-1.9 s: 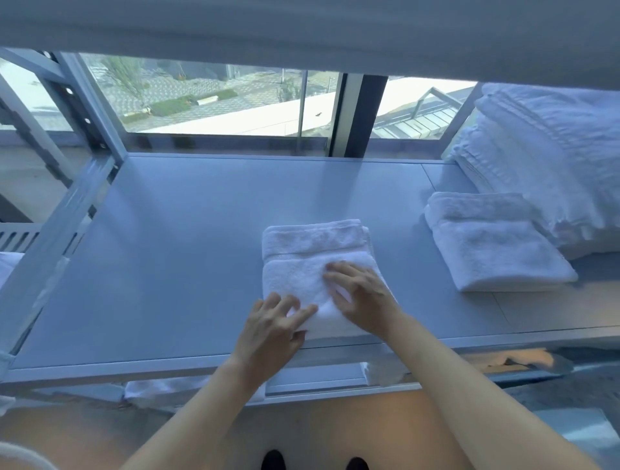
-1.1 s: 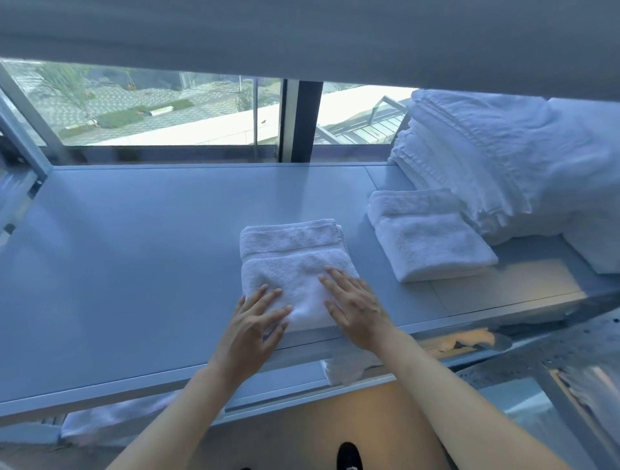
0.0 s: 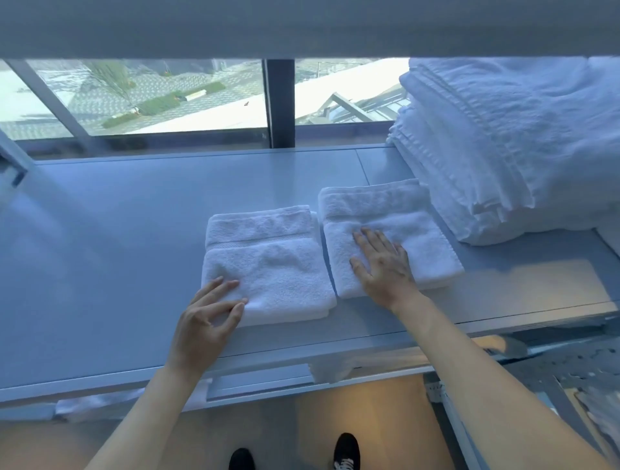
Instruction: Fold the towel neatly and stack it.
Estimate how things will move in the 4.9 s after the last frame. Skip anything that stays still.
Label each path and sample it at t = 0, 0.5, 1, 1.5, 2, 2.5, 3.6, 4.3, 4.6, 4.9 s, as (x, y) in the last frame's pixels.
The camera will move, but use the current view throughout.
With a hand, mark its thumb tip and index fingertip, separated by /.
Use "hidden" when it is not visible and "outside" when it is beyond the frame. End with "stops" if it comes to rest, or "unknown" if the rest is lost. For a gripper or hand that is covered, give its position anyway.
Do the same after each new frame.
white folded towel: (266, 266) (266, 266) (191, 297) (171, 314) (200, 254) (382, 217) (312, 254) (302, 259) (285, 279) (233, 318)
white folded towel: (386, 237) (307, 264) (313, 271) (313, 271) (313, 271) (313, 271) (313, 271) hidden hidden hidden
left hand: (242, 306)/(248, 305) (136, 347)/(146, 342) (107, 321)/(94, 294) (93, 339)/(74, 304) (120, 267)/(92, 220) (359, 200)/(361, 153) (266, 259)/(257, 236) (286, 265)/(250, 238) (272, 291)/(223, 268) (214, 356)/(144, 326)
right hand: (354, 258)/(358, 231) (279, 286)/(284, 256) (187, 295)/(216, 261) (172, 303)/(200, 259) (216, 249)/(238, 201) (427, 222)/(461, 183) (351, 241)/(364, 215) (333, 250)/(352, 219) (314, 276)/(328, 232) (242, 347)/(262, 264)

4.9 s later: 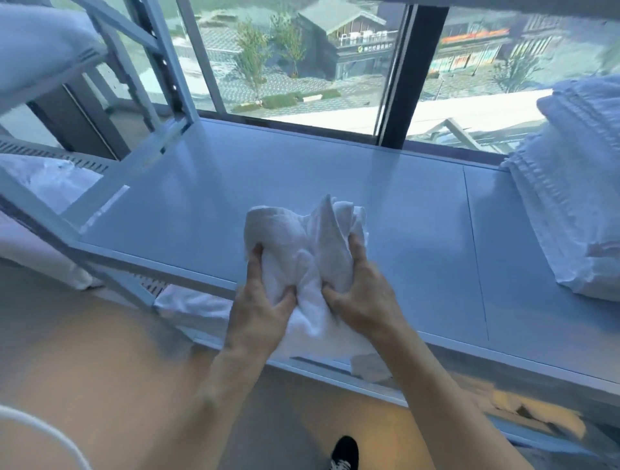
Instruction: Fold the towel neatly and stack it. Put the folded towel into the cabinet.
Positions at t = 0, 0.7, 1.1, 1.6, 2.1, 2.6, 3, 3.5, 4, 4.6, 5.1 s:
white folded towel: (306, 273) outside outside outside outside outside outside hidden outside hidden hidden
left hand: (294, 283)/(254, 241) outside outside outside outside outside unknown
right hand: (318, 283)/(354, 224) outside outside outside outside outside outside unknown

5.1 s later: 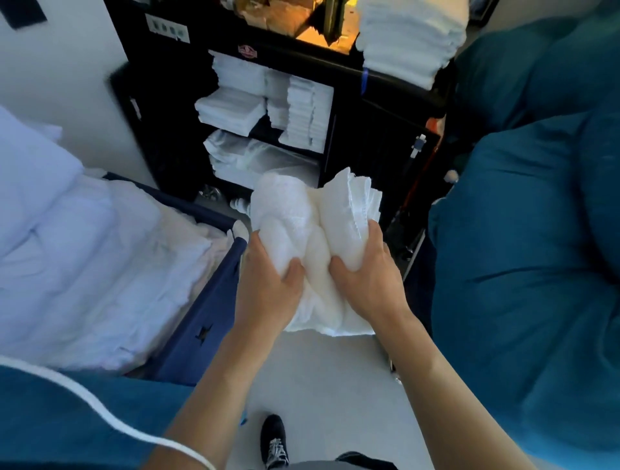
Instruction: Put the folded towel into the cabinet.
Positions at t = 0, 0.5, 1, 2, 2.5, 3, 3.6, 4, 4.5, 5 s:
white folded towel: (316, 250) (284, 191) (303, 154) (251, 106) (227, 100) (229, 101) stops
left hand: (295, 258)/(269, 233) (263, 194)/(234, 172) (294, 147)/(270, 134) (246, 101)/(222, 92) (220, 94)/(197, 88) (224, 93)/(203, 88) (220, 103)/(201, 93) (212, 98)/(198, 84) (217, 92)/(210, 86) (213, 105)/(200, 99)
right hand: (335, 256)/(370, 218) (298, 188)/(328, 155) (316, 143)/(332, 127) (262, 93)/(268, 81) (236, 86)/(242, 75) (239, 89)/(243, 80) (239, 105)/(242, 89) (231, 105)/(237, 98) (236, 101)/(249, 95) (235, 105)/(247, 103)

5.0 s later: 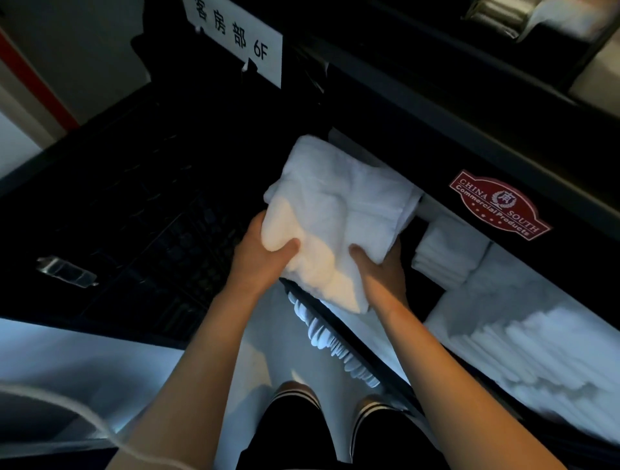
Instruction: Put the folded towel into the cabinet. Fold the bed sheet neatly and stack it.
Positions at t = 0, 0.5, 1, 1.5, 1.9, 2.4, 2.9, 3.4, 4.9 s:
white folded towel: (339, 219) (341, 189) (342, 182) (339, 176) (335, 175) (339, 173) (326, 181) (326, 181) hidden
left hand: (297, 240)/(274, 209) (302, 199)/(279, 168) (292, 181)/(280, 153) (303, 205)/(301, 166) (286, 197)/(296, 165) (279, 213)/(302, 164) (255, 238)/(253, 181) outside unknown
right hand: (352, 246)/(382, 231) (346, 241)/(388, 214) (357, 221)/(395, 215) (346, 247)/(332, 192) (339, 239)/(326, 186) (323, 236)/(352, 181) (293, 260)/(318, 197) (153, 443)/(149, 287) unknown

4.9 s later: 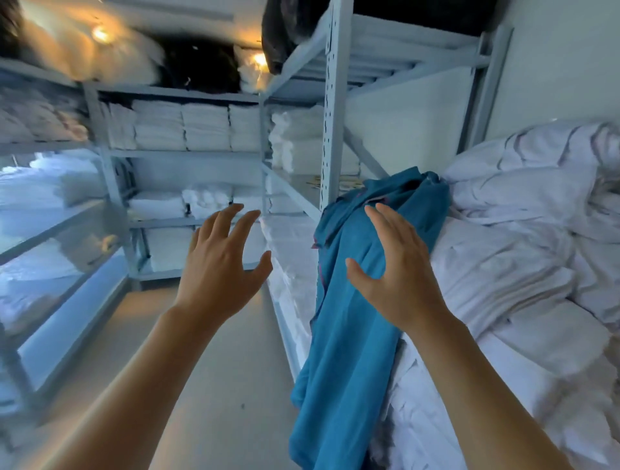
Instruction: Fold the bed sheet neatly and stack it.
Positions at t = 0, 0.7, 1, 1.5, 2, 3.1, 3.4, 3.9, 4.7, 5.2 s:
left hand: (267, 252)/(255, 213) (227, 215)/(214, 185) (208, 210)/(194, 183) (157, 192)/(144, 171) (145, 184)/(135, 167) (191, 175)/(184, 164) (189, 178)/(184, 169) (184, 171)/(181, 162) (209, 170)/(207, 163) (223, 167)/(223, 162)
right hand: (351, 256)/(370, 208) (287, 211)/(298, 180) (263, 210)/(273, 180) (206, 193)/(215, 168) (184, 181)/(193, 161) (217, 174)/(222, 161) (213, 176)/(218, 166) (202, 170)/(207, 160) (224, 171)/(229, 163) (234, 168)/(240, 162)

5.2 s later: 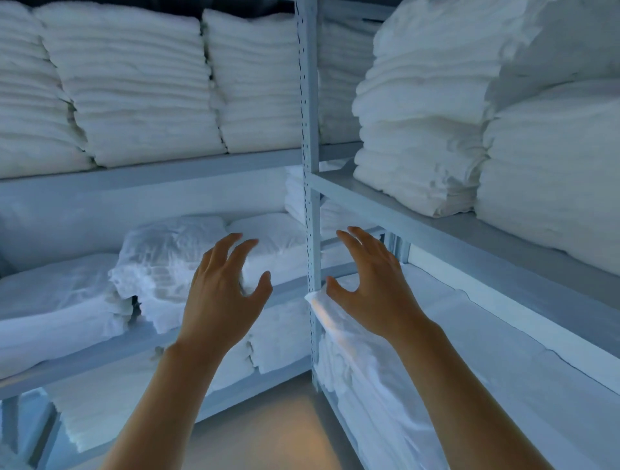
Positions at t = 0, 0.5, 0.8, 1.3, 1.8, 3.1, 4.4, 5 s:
white bed sheet: (417, 320) (417, 320) (417, 320) (417, 320) (417, 320) (417, 320) (390, 323) (389, 324)
left hand: (265, 274)/(254, 241) (251, 236)/(250, 211) (273, 247)/(274, 226) (308, 261)/(310, 246) (331, 281)/(336, 271) (398, 366)/(408, 358) (433, 395)/(436, 393) (420, 392)/(425, 393)
right hand: (327, 275)/(339, 230) (292, 245)/(313, 213) (305, 260)/(327, 233) (344, 278)/(364, 262) (359, 302)/(379, 292) (433, 392)/(456, 399) (458, 379)/(463, 384) (489, 366)/(501, 371)

